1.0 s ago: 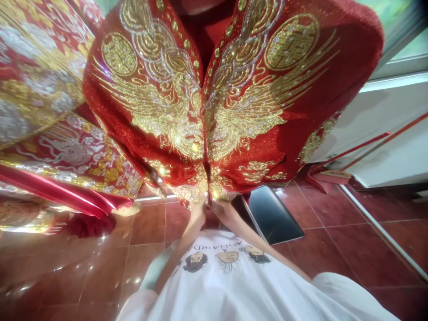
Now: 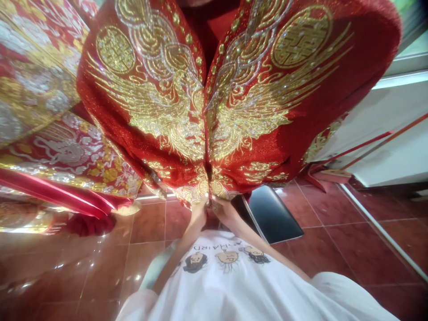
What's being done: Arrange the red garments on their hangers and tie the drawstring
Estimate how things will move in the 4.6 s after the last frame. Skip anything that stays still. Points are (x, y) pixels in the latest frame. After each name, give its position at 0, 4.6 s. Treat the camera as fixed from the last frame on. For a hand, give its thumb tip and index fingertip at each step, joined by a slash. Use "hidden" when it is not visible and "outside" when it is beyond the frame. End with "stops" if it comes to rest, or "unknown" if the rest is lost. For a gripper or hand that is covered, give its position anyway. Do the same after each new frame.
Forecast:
right hand: (211, 197)/(211, 196) outside/(317, 22)

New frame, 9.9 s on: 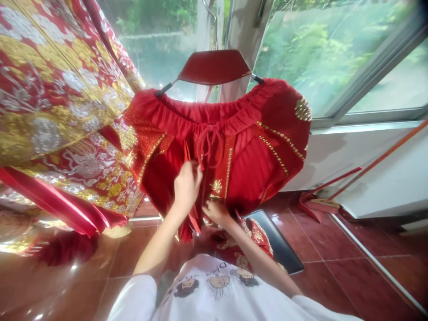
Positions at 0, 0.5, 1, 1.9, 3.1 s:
left hand: (199, 168)/(197, 165) (194, 159)/(199, 170) (186, 217)/(186, 225) (198, 158)/(201, 160) (186, 135)/(172, 112)
right hand: (202, 208)/(205, 209) (202, 214)/(203, 216) (237, 170)/(230, 165) (204, 158)/(204, 167) (249, 132)/(277, 108)

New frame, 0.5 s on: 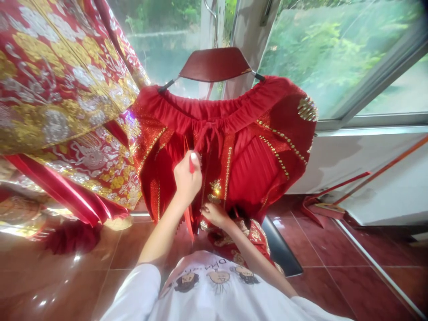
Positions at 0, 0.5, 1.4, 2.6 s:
left hand: (193, 153)/(198, 165) (184, 211)/(185, 219) (197, 153)/(200, 155) (186, 130)/(173, 107)
right hand: (200, 210)/(201, 212) (235, 166)/(229, 161) (203, 154)/(203, 163) (247, 129)/(275, 105)

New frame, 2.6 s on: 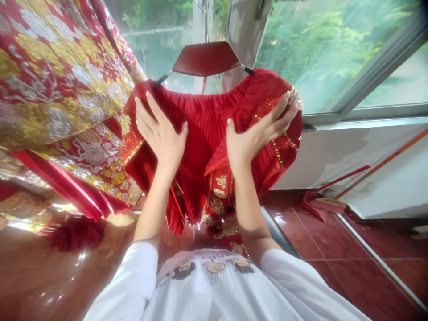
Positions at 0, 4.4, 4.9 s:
red pleated drawstring skirt: (209, 152) (211, 169) (214, 166)
left hand: (181, 124)/(168, 103) (159, 88)/(146, 102) (158, 92)/(153, 103)

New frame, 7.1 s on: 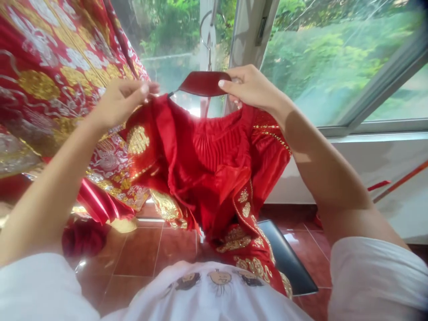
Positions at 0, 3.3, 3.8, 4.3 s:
left hand: (156, 88)/(152, 103) (185, 192)/(185, 204) (228, 174)/(222, 183) (244, 85)/(241, 94)
right hand: (220, 84)/(220, 95) (235, 170)/(231, 165) (280, 131)/(287, 119) (269, 75)/(269, 95)

